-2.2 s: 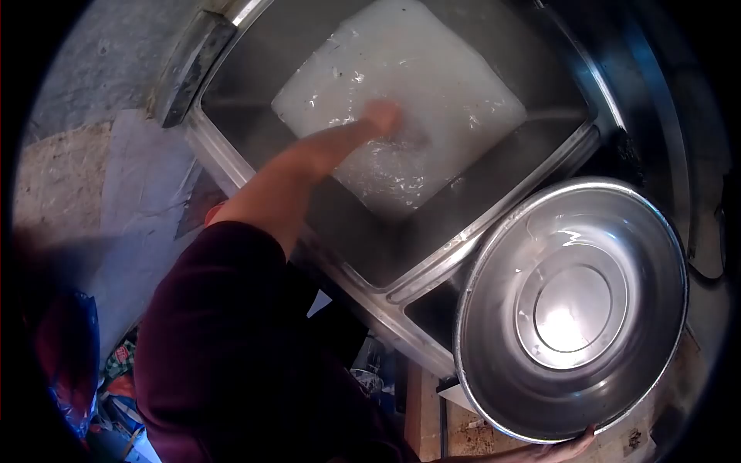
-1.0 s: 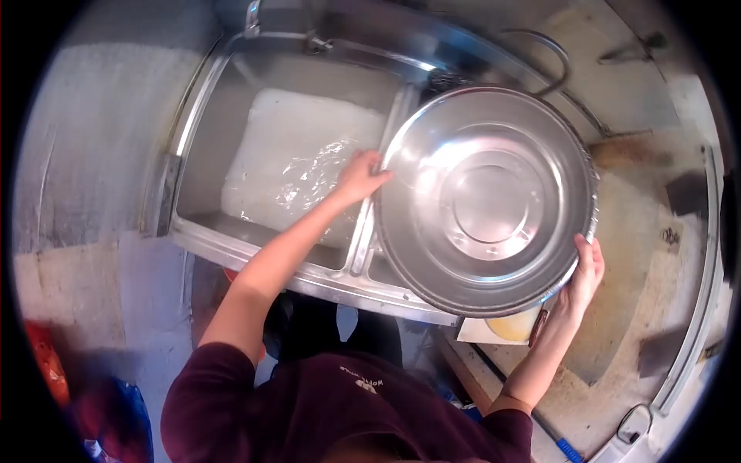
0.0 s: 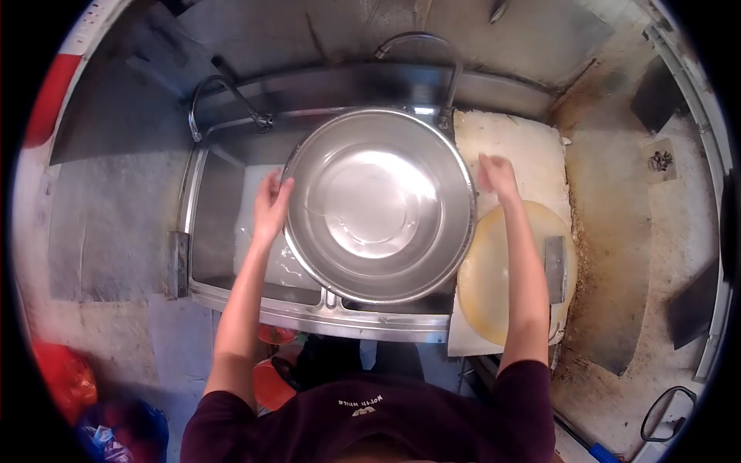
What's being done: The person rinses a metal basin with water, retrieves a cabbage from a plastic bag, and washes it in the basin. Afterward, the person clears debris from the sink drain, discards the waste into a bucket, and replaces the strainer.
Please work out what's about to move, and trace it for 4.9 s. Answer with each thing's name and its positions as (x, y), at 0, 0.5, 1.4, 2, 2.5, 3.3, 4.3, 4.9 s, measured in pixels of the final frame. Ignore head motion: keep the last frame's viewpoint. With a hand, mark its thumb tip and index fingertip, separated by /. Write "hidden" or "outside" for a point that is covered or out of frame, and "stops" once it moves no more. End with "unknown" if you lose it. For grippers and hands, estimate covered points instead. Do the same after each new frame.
large steel basin: (377, 205) (374, 208) (374, 208) (375, 205) (381, 205) (388, 265) (391, 196) (382, 195)
curved metal faucet: (431, 37) (451, 81) (445, 65) stops
left hand: (288, 178)/(279, 169) (416, 53)/(400, 37) (420, 134)/(425, 123) (452, 273)/(440, 254) (296, 183)/(286, 180) (364, 234)/(384, 229) (296, 153)/(296, 152) (293, 155)/(291, 154)
right hand: (481, 156)/(482, 172) (442, 120)/(441, 119) (424, 149)/(419, 137) (469, 183)/(470, 186) (476, 178)/(473, 183) (256, 159)/(298, 99) (491, 207)/(492, 199) (469, 205)/(477, 194)

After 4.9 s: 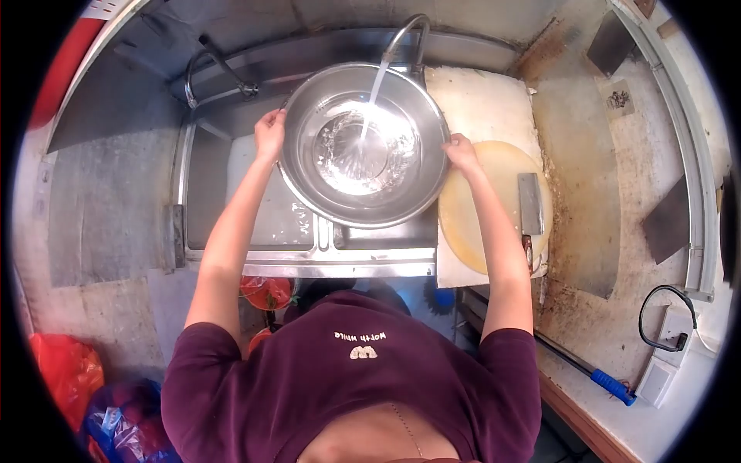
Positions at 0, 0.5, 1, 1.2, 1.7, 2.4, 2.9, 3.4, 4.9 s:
large steel basin: (364, 145) (358, 144) (355, 141) (356, 141) (354, 140) (351, 137) (349, 140) (355, 141) (420, 163)
left hand: (282, 110)/(280, 111) (284, 109)/(280, 107) (286, 112)/(282, 107) (286, 112)/(282, 109) (286, 113)/(281, 107) (285, 109)/(281, 105) (281, 110)/(281, 110) (283, 109)/(281, 107) (377, 160)/(384, 167)
right hand: (443, 144)/(450, 136) (366, 100)/(359, 98) (411, 139)/(399, 132) (342, 209)/(346, 208) (404, 103)/(389, 89) (361, 97)/(374, 94) (409, 132)/(404, 123) (360, 88)/(350, 63) (391, 177)/(388, 164)

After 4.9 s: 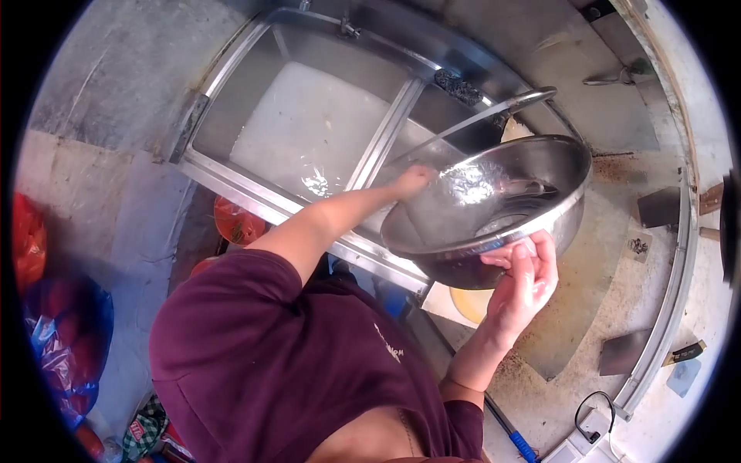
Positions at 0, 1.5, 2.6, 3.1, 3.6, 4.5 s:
large steel basin: (489, 211) (434, 150) stops
left hand: (437, 173)/(435, 181) (392, 92)/(381, 76) (283, 350)/(288, 350) (302, 403)/(306, 402) (271, 403)/(274, 402) (240, 386)/(241, 383)
right hand: (522, 244)/(519, 229) (465, 232)/(470, 226) (372, 261)/(376, 247) (259, 340)/(258, 329) (239, 365)/(238, 358) (253, 395)/(254, 390)

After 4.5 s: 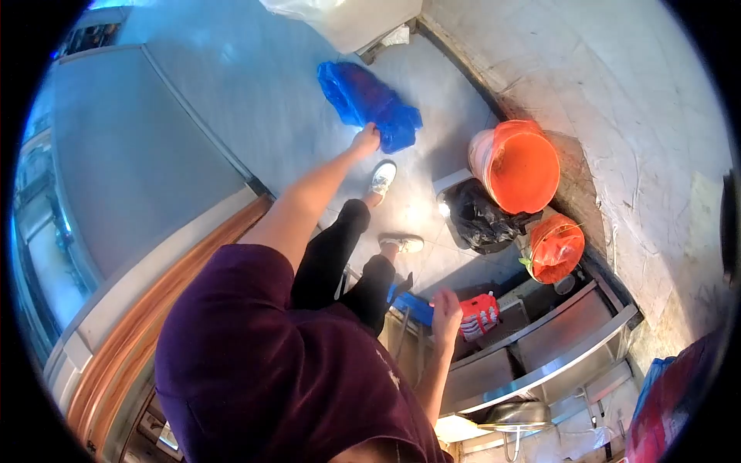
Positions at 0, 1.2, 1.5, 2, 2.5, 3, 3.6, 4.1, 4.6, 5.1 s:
blue plastic bag: (368, 104) (493, 401) (494, 421) (480, 385) (452, 290) (493, 237) (441, 306) (436, 330) (458, 372) (493, 411)
orange plastic bag: hidden (486, 388) (490, 403) (451, 306) (453, 402) (464, 432) (455, 461) (455, 451) (470, 446) (470, 446)
left hand: (377, 130)/(376, 128) (483, 407)/(485, 397) (487, 387)/(486, 382) (467, 320)/(475, 312) (463, 439)/(465, 432) outside outside outside/(464, 462) (473, 420)/(490, 410) (570, 425)/(590, 409)
right hand: (439, 295)/(440, 288) outside outside outside (472, 389)/(475, 385) (448, 328)/(459, 328) (422, 360)/(419, 354) (424, 364)/(428, 358) (490, 387)/(494, 381) (511, 433)/(556, 437)

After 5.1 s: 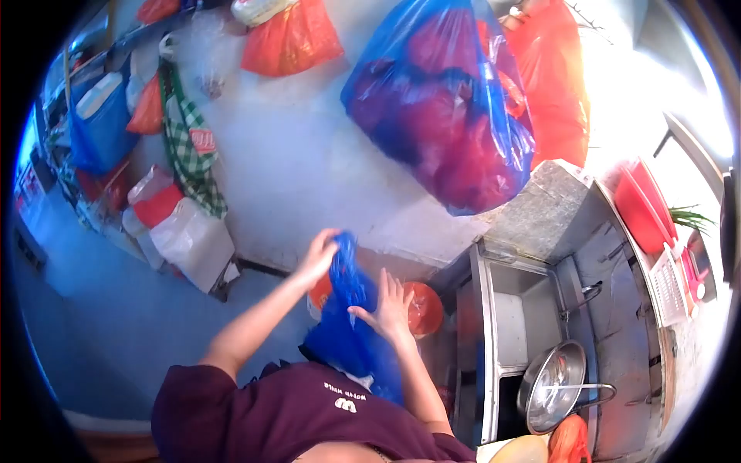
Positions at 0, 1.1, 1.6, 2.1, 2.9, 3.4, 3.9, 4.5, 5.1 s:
blue plastic bag: (350, 324) (309, 107) (301, 88) (295, 70) (322, 110) stops
orange plastic bag: (568, 441) (568, 441) (568, 441) (568, 441) (568, 441) (568, 441) (573, 448) (572, 450) (585, 440)
left hand: (337, 244)/(340, 233) outside unknown
right hand: (356, 304)/(388, 271) (360, 100)/(361, 67) unknown

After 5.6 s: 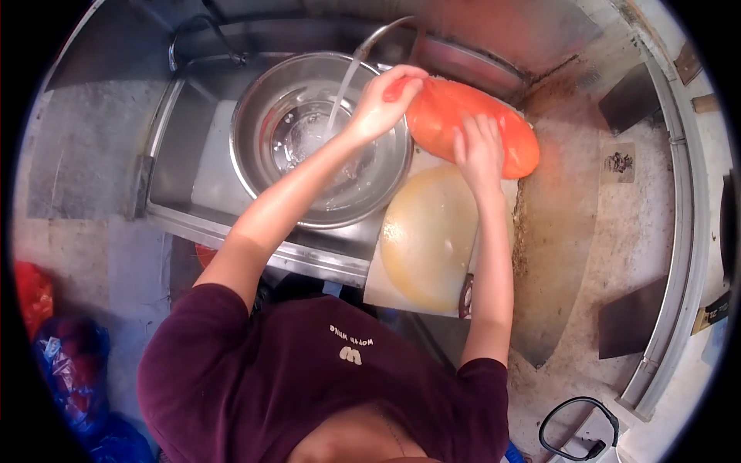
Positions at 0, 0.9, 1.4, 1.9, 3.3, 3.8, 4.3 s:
orange plastic bag: (469, 127) (473, 129) (475, 129) (481, 127) (482, 138) (450, 188) (461, 176)
pale green cabbage: hidden hidden (459, 117) (457, 121) (440, 144) (518, 170) (353, 152)
left hand: (418, 81)/(423, 76) (442, 145)/(450, 136) (432, 119)/(433, 87) (433, 147)/(451, 106) (423, 90)/(421, 99) (418, 200)/(415, 194) (314, 182)/(317, 181)
right hand: (459, 125)/(464, 116) (477, 144)/(489, 127) (481, 132)/(490, 117) (472, 109)/(478, 114) (438, 171)/(472, 146) (540, 223)/(543, 192) (380, 139)/(382, 134)

